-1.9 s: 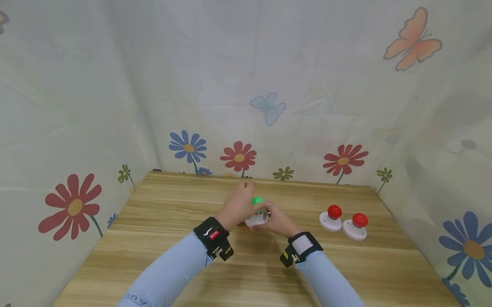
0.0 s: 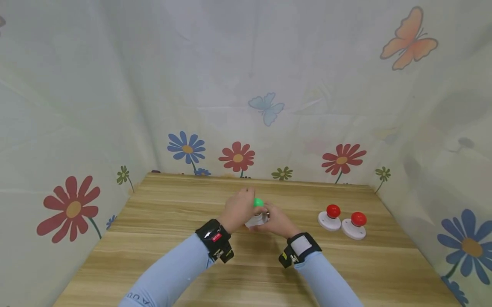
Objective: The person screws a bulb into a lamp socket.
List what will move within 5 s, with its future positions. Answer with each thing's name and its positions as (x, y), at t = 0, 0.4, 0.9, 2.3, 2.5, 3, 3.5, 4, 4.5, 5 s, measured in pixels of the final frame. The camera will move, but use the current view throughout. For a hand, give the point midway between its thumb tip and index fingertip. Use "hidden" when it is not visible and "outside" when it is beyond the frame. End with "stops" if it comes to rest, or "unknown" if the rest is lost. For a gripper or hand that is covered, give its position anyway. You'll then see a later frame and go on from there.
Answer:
left hand: (263, 203) (262, 204) (265, 201) (265, 199) (263, 203) (263, 207) (268, 192) (264, 204) stops

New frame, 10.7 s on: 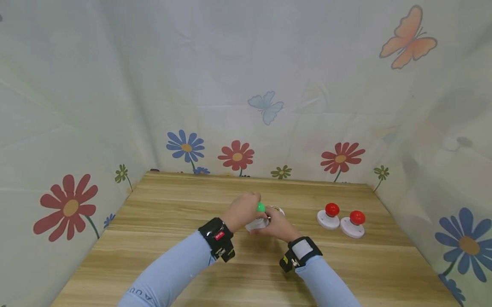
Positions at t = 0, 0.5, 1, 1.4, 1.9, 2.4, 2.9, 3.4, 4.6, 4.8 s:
green light bulb: (261, 207) (262, 209) (262, 210) (263, 211) (261, 211) (270, 201) (310, 173) (302, 201) stops
white lamp socket: (258, 223) (258, 223) (258, 225) (261, 223) (259, 223) (268, 212) (304, 176) (297, 208) stops
left hand: (266, 209) (267, 210) (268, 210) (228, 166) (202, 205) (202, 216) (203, 213) (198, 216) (209, 216) (208, 218)
right hand: (255, 219) (256, 220) (257, 220) (260, 219) (259, 219) (268, 207) (305, 175) (299, 206) (302, 210) (301, 222)

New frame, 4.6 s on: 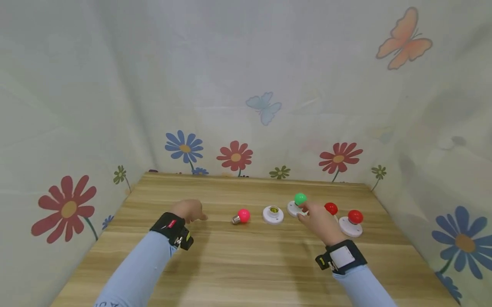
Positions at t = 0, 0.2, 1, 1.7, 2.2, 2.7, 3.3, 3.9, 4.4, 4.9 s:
white lamp socket: (273, 214) (273, 214) (271, 214) (271, 212) (272, 212) (272, 212) (272, 194) (270, 214) (268, 214) (265, 214)
left hand: (208, 217) (207, 218) (212, 217) (213, 222) (213, 223) (214, 223) (217, 220) (218, 221) (236, 190) (254, 211)
right hand: (301, 210) (300, 222) (274, 204) (274, 212) (273, 212) (274, 212) (271, 195) (270, 213) (267, 213) (266, 214)

